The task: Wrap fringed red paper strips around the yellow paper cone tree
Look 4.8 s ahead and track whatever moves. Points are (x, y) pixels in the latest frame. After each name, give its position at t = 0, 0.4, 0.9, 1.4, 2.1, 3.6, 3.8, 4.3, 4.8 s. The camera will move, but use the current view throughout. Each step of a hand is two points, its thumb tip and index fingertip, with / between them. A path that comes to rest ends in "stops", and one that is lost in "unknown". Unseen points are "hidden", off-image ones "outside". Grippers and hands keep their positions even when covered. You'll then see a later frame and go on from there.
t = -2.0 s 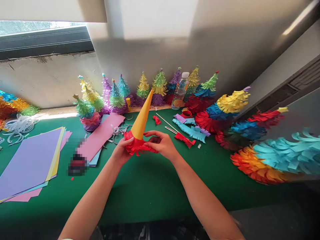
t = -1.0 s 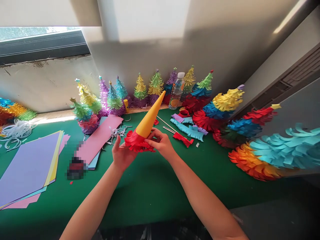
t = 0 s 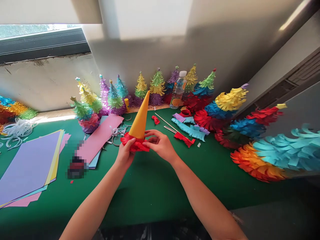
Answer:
left hand: (137, 138)/(135, 135) (138, 138)/(137, 136) (138, 140)/(138, 134) (139, 139)/(138, 135) (140, 140)/(138, 133) (122, 134)/(133, 131) (122, 137)/(135, 132) (137, 139)/(139, 135) (138, 141)/(139, 136)

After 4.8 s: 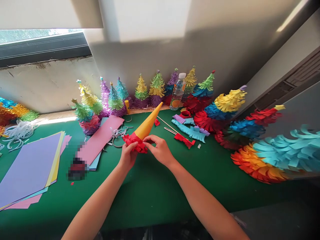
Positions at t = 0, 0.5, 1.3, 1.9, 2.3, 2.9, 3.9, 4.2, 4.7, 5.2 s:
left hand: (138, 142)/(139, 138) (139, 143)/(140, 137) (141, 145)/(142, 140) (142, 147)/(140, 138) (141, 146)/(139, 141) (144, 147)/(142, 142) (145, 148)/(144, 144) (146, 149)/(144, 145) (145, 147)/(142, 141) (147, 146)/(143, 141)

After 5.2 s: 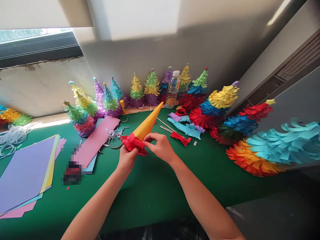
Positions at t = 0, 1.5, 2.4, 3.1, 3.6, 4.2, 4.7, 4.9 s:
yellow paper cone with red fringe: (143, 129) (139, 128) (138, 127) (136, 128) (135, 127) (140, 129) (147, 134) (147, 134)
left hand: (142, 146)/(139, 141) (137, 142)/(134, 136) (130, 140)/(132, 134) (130, 139)/(130, 134) (126, 137)/(129, 135) (133, 140)/(133, 134) (137, 144)/(135, 137) (137, 144)/(134, 136)
right hand: (143, 142)/(144, 144) (137, 143)/(142, 138) (137, 142)/(143, 138) (139, 141)/(143, 137) (139, 141)/(141, 134) (138, 143)/(141, 133) (139, 142)/(142, 133) (139, 140)/(139, 134)

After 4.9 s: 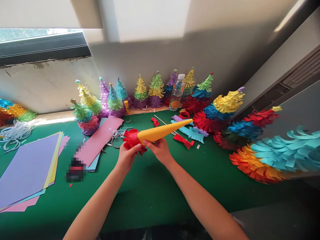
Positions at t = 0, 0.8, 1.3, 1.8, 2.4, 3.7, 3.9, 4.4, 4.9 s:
yellow paper cone with red fringe: (152, 135) (155, 136) (153, 136) (152, 137) (152, 136) (158, 132) (159, 134) (155, 136) (156, 133)
left hand: (142, 145)/(139, 137) (143, 145)/(138, 141) (141, 143)/(134, 135) (141, 145)/(133, 136) (141, 144)/(135, 138) (128, 137)/(129, 135) (130, 140)/(128, 137) (135, 142)/(137, 135) (134, 141)/(130, 133)
right hand: (144, 141)/(144, 134) (148, 139)/(150, 129) (147, 140)/(151, 127) (147, 141)/(148, 130) (150, 137)/(150, 129) (156, 137)/(160, 124) (155, 139)/(161, 126) (152, 141)/(156, 127) (154, 135)/(158, 126)

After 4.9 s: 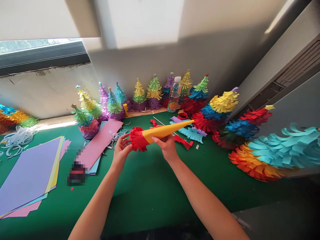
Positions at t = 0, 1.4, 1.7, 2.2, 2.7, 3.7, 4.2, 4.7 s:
left hand: (133, 143)/(130, 135) (136, 144)/(136, 144) (137, 144)/(135, 141) stops

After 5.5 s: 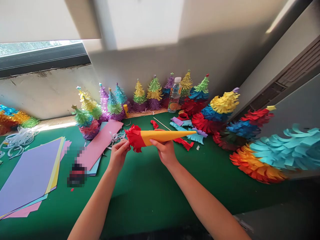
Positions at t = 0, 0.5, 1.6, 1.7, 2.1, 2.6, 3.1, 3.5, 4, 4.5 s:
yellow paper cone with red fringe: (154, 137) (151, 139) (152, 138) (153, 138) (152, 139) (149, 145) (153, 139) stops
right hand: (151, 139)/(154, 129) (148, 142)/(153, 133) (150, 141)/(154, 130) (150, 141)/(154, 130) (149, 142)/(154, 133) (144, 150)/(147, 138) (149, 141)/(152, 132) (151, 139)/(153, 132) (152, 138)/(154, 130) (150, 141)/(153, 133)

